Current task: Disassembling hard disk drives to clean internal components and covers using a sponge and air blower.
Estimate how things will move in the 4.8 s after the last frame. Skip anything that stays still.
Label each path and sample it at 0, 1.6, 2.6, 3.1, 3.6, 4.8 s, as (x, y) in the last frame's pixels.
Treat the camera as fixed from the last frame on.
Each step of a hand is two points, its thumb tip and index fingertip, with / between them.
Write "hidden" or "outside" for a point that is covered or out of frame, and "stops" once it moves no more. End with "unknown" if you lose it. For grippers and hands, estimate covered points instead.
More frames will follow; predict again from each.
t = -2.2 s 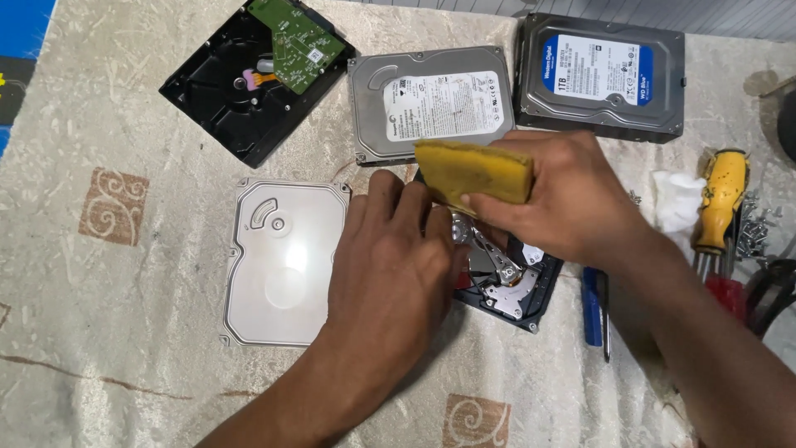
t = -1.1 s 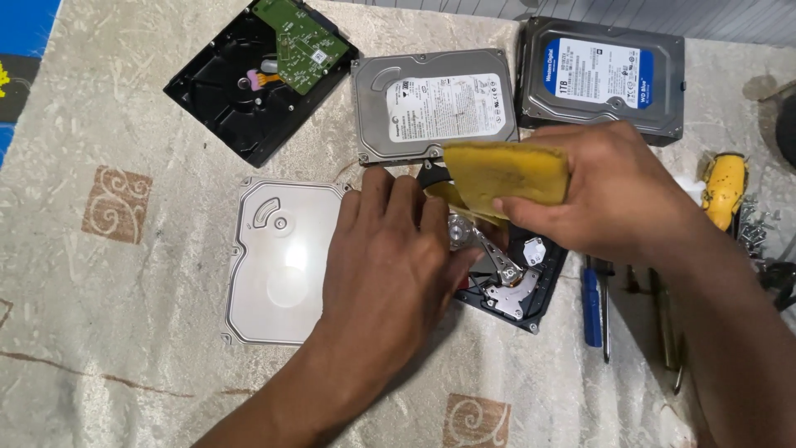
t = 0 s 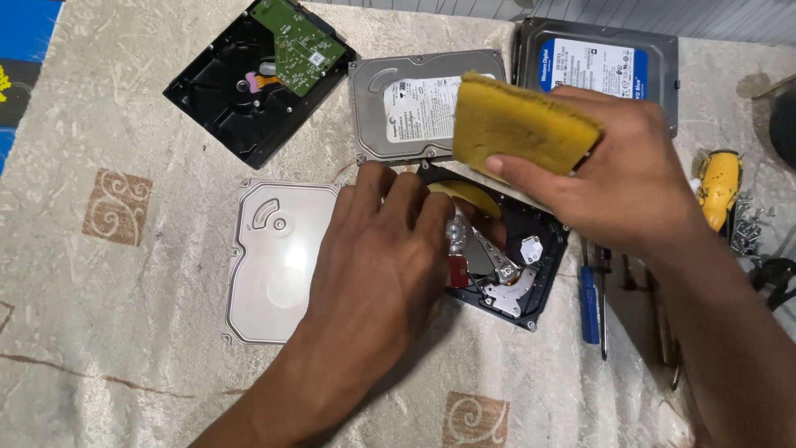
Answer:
yellow sponge: (524, 128) (734, 79) (746, 87) (732, 67) (538, 227) (248, 294)
silver hard drive cover: (289, 263) (287, 272) (291, 295) (290, 252) (305, 288) (250, 298)
left hand: (426, 252)/(442, 213) (261, 225)/(274, 167) (239, 229)/(248, 221) (270, 197)/(268, 177) (269, 217)/(308, 210) (144, 179)/(276, 160)
right hand: (497, 174)/(518, 113) (776, 83)/outside (751, 117)/outside (703, 96)/(712, 94) (466, 288)/(499, 250) (322, 297)/(195, 258)

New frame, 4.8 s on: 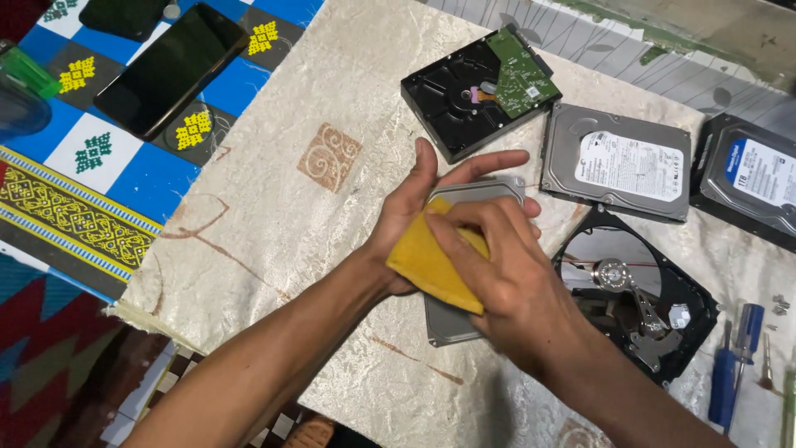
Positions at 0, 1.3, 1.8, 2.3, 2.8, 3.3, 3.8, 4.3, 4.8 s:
yellow sponge: (438, 259) (445, 255) (497, 255) (457, 340) (458, 293) (508, 330) (504, 345) (495, 297) (432, 387)
left hand: (426, 141)/(524, 160) (396, 136)/(522, 163) (434, 139)/(523, 178) (429, 138)/(521, 167) (432, 145)/(530, 177) (437, 141)/(531, 171) (433, 139)/(530, 172) (430, 140)/(527, 171) (424, 141)/(531, 165)
right hand: (486, 284)/(438, 214) (468, 245)/(442, 227) (536, 265)/(512, 219) (484, 382)/(463, 310) (485, 302)/(439, 260) (504, 351)/(489, 307) (513, 380)/(490, 335) (486, 314)/(482, 268) (456, 436)/(436, 341)

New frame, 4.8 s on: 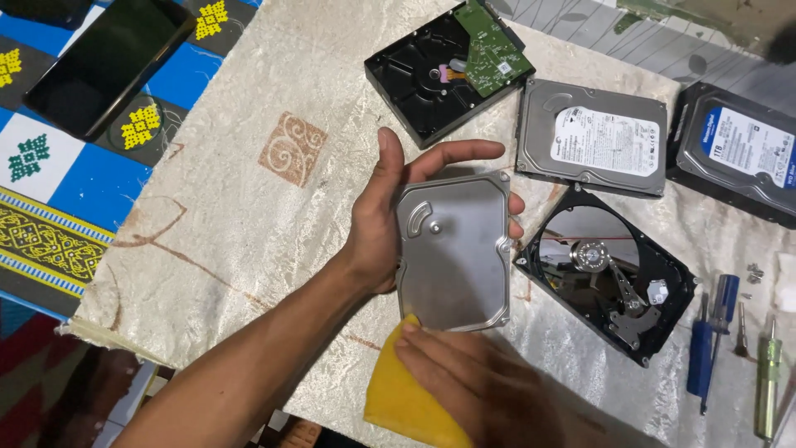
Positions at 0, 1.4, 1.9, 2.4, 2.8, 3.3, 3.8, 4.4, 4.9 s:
yellow sponge: (410, 392) (458, 302) (482, 283) (458, 308) (479, 272) (488, 296) (451, 272) (467, 266) (480, 300)
silver hard drive cover: (454, 253) (461, 251) (499, 226) (495, 220) (499, 234) (507, 227) (544, 197) (539, 210) (511, 236)
left hand: (384, 132)/(501, 151) (393, 129)/(505, 159) (417, 131)/(530, 168) (413, 129)/(501, 164) (419, 144)/(520, 174) (432, 130)/(518, 172) (474, 121)/(549, 174) (466, 126)/(544, 177) (445, 137)/(526, 171)
right hand: (436, 444)/(413, 343) (459, 321)/(420, 295) (481, 311)/(441, 264) (423, 318)/(428, 289) (477, 301)/(440, 251) (466, 309)/(446, 288) (457, 302)/(438, 266) (481, 296)/(446, 265) (464, 331)/(460, 304)

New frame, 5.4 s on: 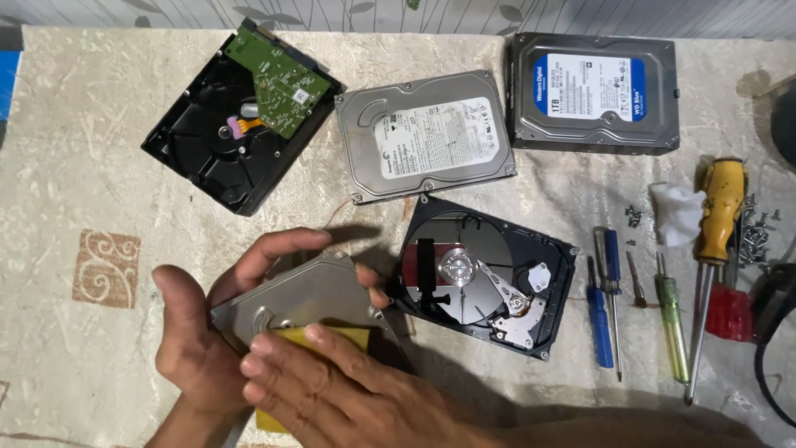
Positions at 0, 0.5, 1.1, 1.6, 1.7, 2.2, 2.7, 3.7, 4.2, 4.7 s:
yellow sponge: (311, 371) (401, 365) (341, 373) (294, 378) (272, 381) (313, 393) (307, 365) outside outside (792, 162)
silver hard drive cover: (308, 333) (292, 339) (283, 335) (297, 343) (301, 342) (293, 336) (278, 358) (238, 344) (265, 351) (293, 387)
left hand: (158, 269)/(322, 242) (153, 268)/(322, 242) (150, 264)/(310, 236) (152, 268)/(316, 246) (161, 269)/(327, 250) (148, 252)/(314, 229) (140, 260)/(300, 236) (174, 239)/(239, 231) (182, 232)/(272, 249) (73, 320)/(249, 301)
right hand: (299, 420)/(245, 384) (362, 447)/(355, 375) (334, 396)/(314, 351) unknown

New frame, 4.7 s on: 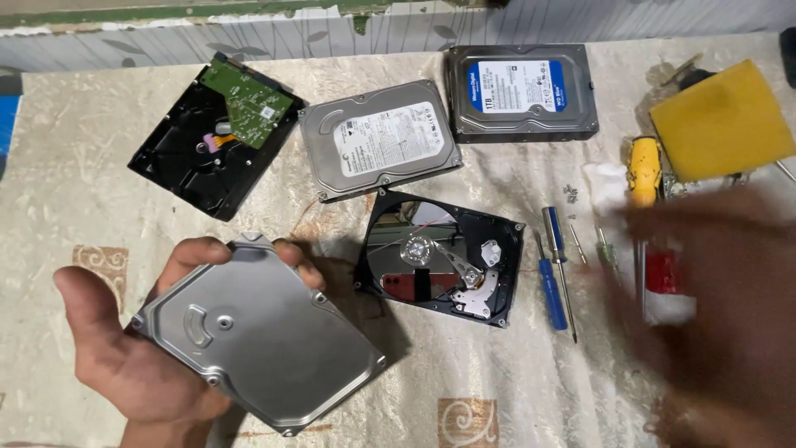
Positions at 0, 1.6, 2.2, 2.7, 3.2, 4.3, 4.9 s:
yellow sponge: (721, 122) (721, 122) (721, 122) (721, 122) (762, 88) (564, 116) (564, 116)
silver hard drive cover: (259, 336) hidden (428, 298) (327, 281) (352, 269) (299, 225) (317, 225)
black rubber air blower: (688, 83) (688, 83) (688, 83) (688, 83) hidden (657, 106) (499, 256)
left hand: (72, 279)/(215, 259) (287, 240)/(308, 217) (419, 336)/(373, 222) (244, 251)/(270, 222) (359, 326)/(278, 198) (339, 293)/(225, 186) (354, 286)/(241, 191)

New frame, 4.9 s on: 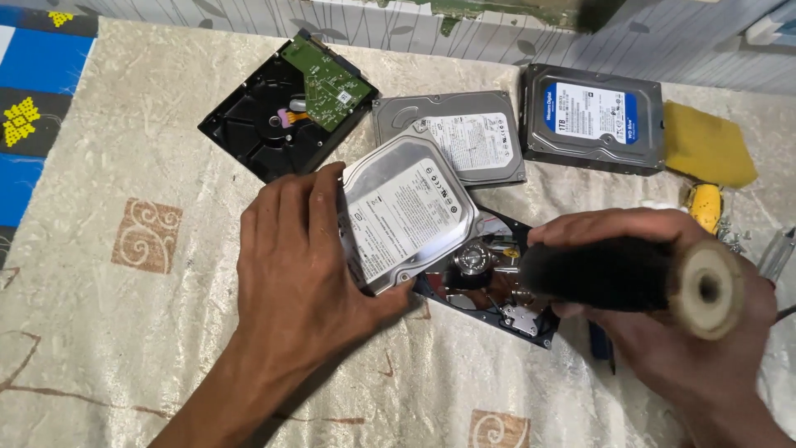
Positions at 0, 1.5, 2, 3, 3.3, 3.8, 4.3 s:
silver hard drive cover: (398, 214) (372, 201) (381, 202) (380, 206) (379, 204) (387, 209) (385, 209)
black rubber air blower: (609, 275) (534, 230) (592, 203) (502, 270) (520, 255) (610, 240) (608, 221)
left hand: (424, 281)/(329, 168) (390, 260)/(301, 171) (399, 270)/(307, 170) (397, 268)/(307, 172) (408, 268)/(308, 174) (401, 280)/(318, 171) (404, 279)/(316, 171)
right hand: (578, 292)/(589, 232) (485, 256)/(516, 200) (540, 221)/(582, 173) (453, 331)/(483, 227) (482, 295)/(504, 223) (558, 296)/(590, 191) (547, 279)/(593, 173)

